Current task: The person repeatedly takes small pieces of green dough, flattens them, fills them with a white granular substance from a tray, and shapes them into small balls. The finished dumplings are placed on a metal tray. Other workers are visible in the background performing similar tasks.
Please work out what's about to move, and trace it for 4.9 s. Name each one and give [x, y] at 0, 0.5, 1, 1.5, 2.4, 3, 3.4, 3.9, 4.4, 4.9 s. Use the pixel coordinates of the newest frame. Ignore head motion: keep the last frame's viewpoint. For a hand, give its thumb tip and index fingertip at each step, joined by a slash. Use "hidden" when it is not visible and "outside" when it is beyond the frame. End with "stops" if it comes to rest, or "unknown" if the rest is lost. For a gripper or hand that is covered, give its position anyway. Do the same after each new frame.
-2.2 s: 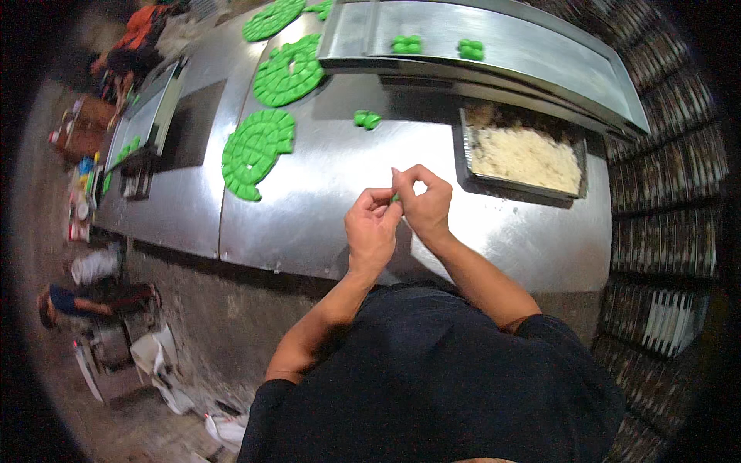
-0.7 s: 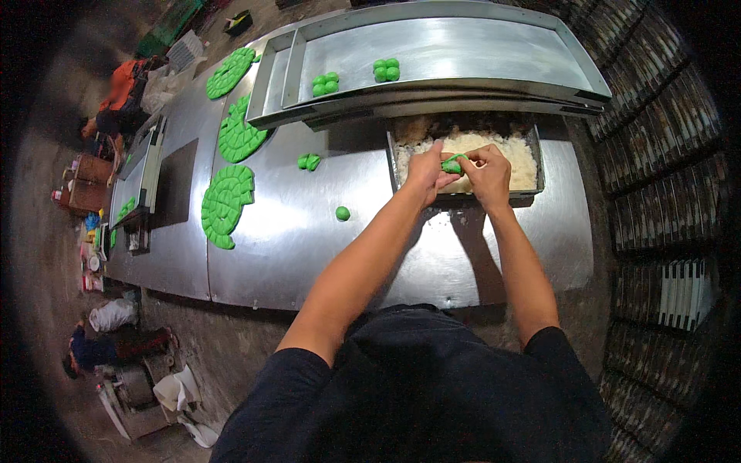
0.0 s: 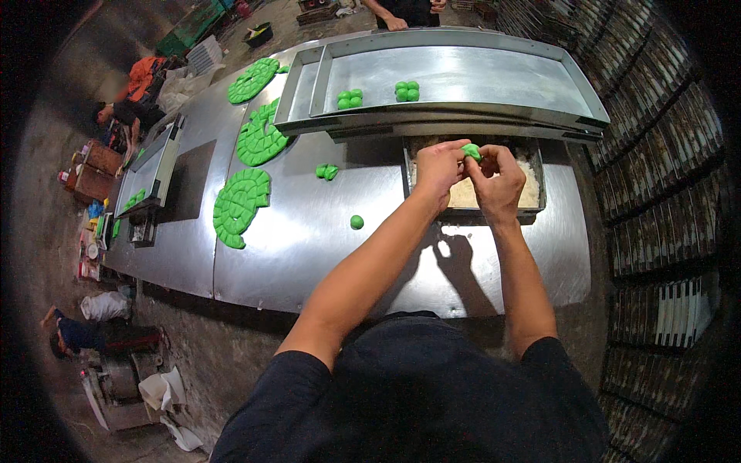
green dough piece: [471, 152] [424, 158] hidden hidden hidden [361, 208] [359, 214] [357, 222] stops
green dough piece: [236, 242] [236, 242] [236, 242] [232, 243] [295, 268] [292, 267] [296, 250] [309, 264] [393, 212] [461, 171]
left hand: [467, 151]/[469, 144] [419, 162]/[433, 158] [327, 267]/[329, 262] [244, 245]/[239, 243] [298, 270]/[294, 269] [297, 275]/[298, 268] [306, 258]/[312, 251] [316, 267]/[306, 254] [359, 189]/[375, 222] [386, 219]/[397, 229]
right hand: [472, 161]/[481, 152] [426, 182]/[425, 171] [434, 257]/[437, 244] [404, 267]/[401, 260] [380, 267]/[378, 261] [354, 211]/[355, 202] [303, 227]/[321, 238] [308, 240]/[311, 233] [376, 216]/[382, 236] [467, 175]/[464, 171]

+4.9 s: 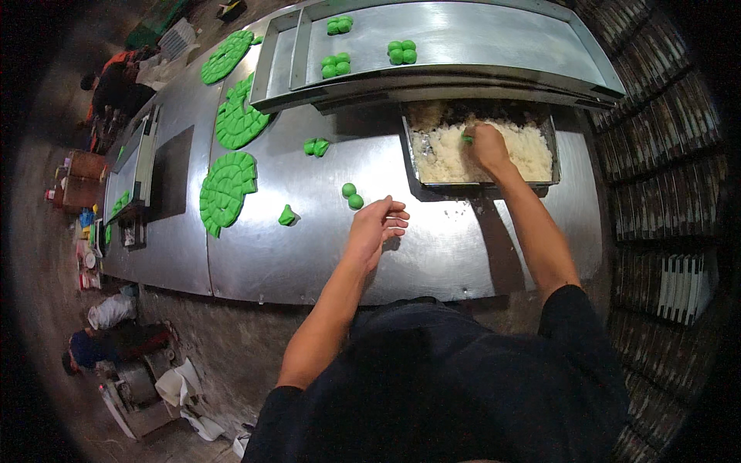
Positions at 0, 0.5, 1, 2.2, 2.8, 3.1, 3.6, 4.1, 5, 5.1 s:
green dough piece: [468, 138] [456, 163] [491, 133] [431, 123] hidden hidden hidden [419, 252] [380, 206] [375, 201]
green dough piece: [287, 215] [287, 215] [287, 215] [287, 215] [305, 233] [314, 242] [318, 253] [320, 254] [378, 200] [387, 208]
left hand: [387, 197]/[401, 207] [444, 126]/[455, 141] [478, 125]/[481, 123] [429, 123]/[442, 118] [304, 216]/[297, 204] [322, 243]/[314, 235] [325, 249]/[320, 241] [324, 256]/[321, 246] [370, 198]/[376, 194] [372, 171]/[395, 192]
right hand: [473, 140]/[468, 136] [454, 145]/[454, 149] [487, 136]/[495, 132] [437, 156]/[432, 145] [382, 235]/[378, 229] [388, 246]/[385, 240] [383, 231]/[379, 221] [413, 245]/[413, 243] [380, 146]/[390, 174] [397, 151]/[407, 181]

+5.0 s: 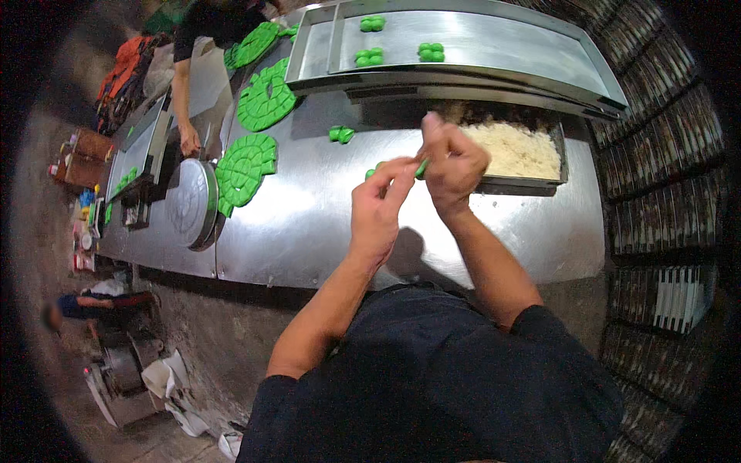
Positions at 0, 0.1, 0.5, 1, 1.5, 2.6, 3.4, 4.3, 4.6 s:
green dough piece: [401, 195] [397, 190] [381, 170] stops
green dough piece: [420, 169] [438, 167] [481, 156] [489, 144] [483, 143] [450, 221] hidden [440, 232] [401, 187]
green dough piece: [335, 134] [335, 134] [335, 134] [335, 134] [335, 134] [335, 134] hidden [334, 229] [336, 227]
left hand: [407, 172]/[411, 171] [418, 141]/[435, 164] [392, 189]/[406, 201] [440, 154]/[447, 162] [476, 134]/[476, 134] [419, 213]/[423, 210] [332, 158]/[331, 144] [341, 223]/[334, 222] [344, 224]/[337, 223]
right hand: [422, 124]/[427, 152] [447, 121]/[449, 153] [477, 163]/[479, 154] [484, 141]/[486, 144] [486, 150]/[489, 142] [442, 218]/[439, 205] [405, 203]/[401, 200] [434, 227]/[432, 223] [400, 187]/[405, 179]

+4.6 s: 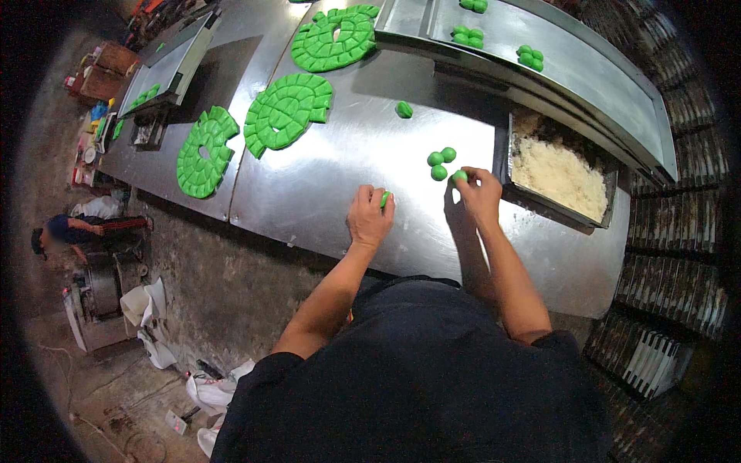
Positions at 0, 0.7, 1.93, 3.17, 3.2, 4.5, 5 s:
green dough piece: [460, 177] [446, 194] [536, 64] stops
green dough piece: [384, 199] [383, 199] [381, 203] [541, 164] [544, 166] [581, 167] [572, 160]
left hand: [390, 197]/[382, 193] [386, 196]/[379, 190] [386, 209]/[382, 197] [478, 202]/[481, 212] [481, 202]/[485, 211] [573, 158]/[575, 156] [565, 164]/[570, 163]
right hand: [458, 176]/[464, 169] [444, 199]/[445, 187] [489, 167]/[486, 164] [541, 171]/[542, 166] [541, 169]/[543, 165] [577, 180]/[588, 176] [563, 180]/[576, 175]

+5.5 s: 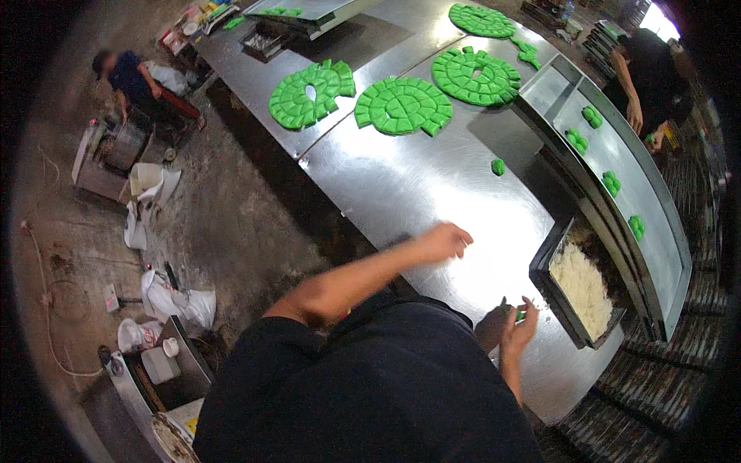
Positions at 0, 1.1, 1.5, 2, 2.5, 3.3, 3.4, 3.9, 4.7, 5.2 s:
green dough piece: [520, 315] hidden hidden hidden [505, 238] stops
green dough piece: hidden [429, 219] [435, 222] [428, 229] [426, 235] [566, 269] [578, 261] [579, 271] [608, 284] [619, 276]
left hand: [464, 246]/[468, 245] [430, 225]/[431, 210] [432, 225]/[439, 218] [427, 232]/[431, 226] [426, 237]/[431, 229] [504, 241]/[501, 257] [504, 258]/[501, 273] [569, 254]/[562, 262] [609, 277]/[608, 277] [620, 263]/[618, 263]
right hand: [518, 308]/[523, 299] [491, 243]/[494, 236] [490, 251]/[496, 243] [501, 288]/[504, 286] [500, 230]/[503, 230] [561, 271]/[565, 267] [571, 267]/[576, 263] [591, 267]/[584, 269] [601, 287]/[609, 287] [612, 292]/[624, 291]

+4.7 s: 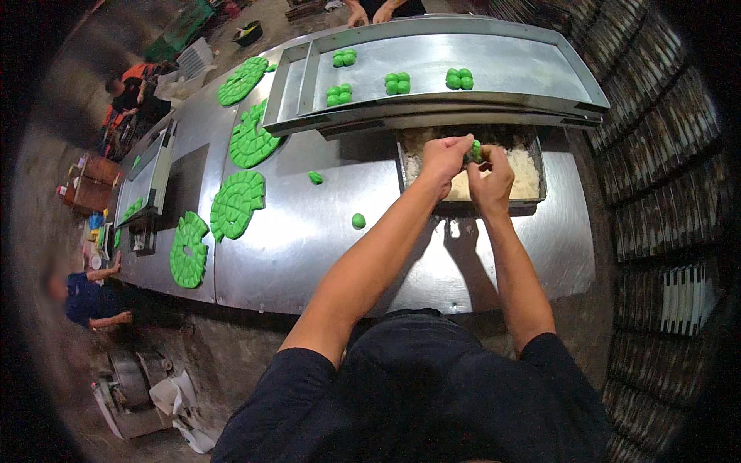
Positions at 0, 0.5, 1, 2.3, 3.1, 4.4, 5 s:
green dough piece: [475, 149] [464, 135] [472, 135] hidden [405, 263] [352, 220] [355, 218]
green dough piece: [315, 177] [315, 177] [315, 177] [332, 185] [326, 256] [329, 264] [396, 240]
left hand: [469, 143]/[471, 143] [456, 125]/[457, 126] [458, 129]/[468, 141] [330, 188]/[331, 181] [328, 258]/[327, 252] [332, 265]/[328, 256] [359, 209]/[377, 221]
right hand: [469, 160]/[476, 150] [469, 155]/[477, 141] [473, 152]/[479, 143] [403, 260]/[402, 253] [399, 265]/[397, 258] [337, 220]/[340, 216] [403, 221]/[401, 230]

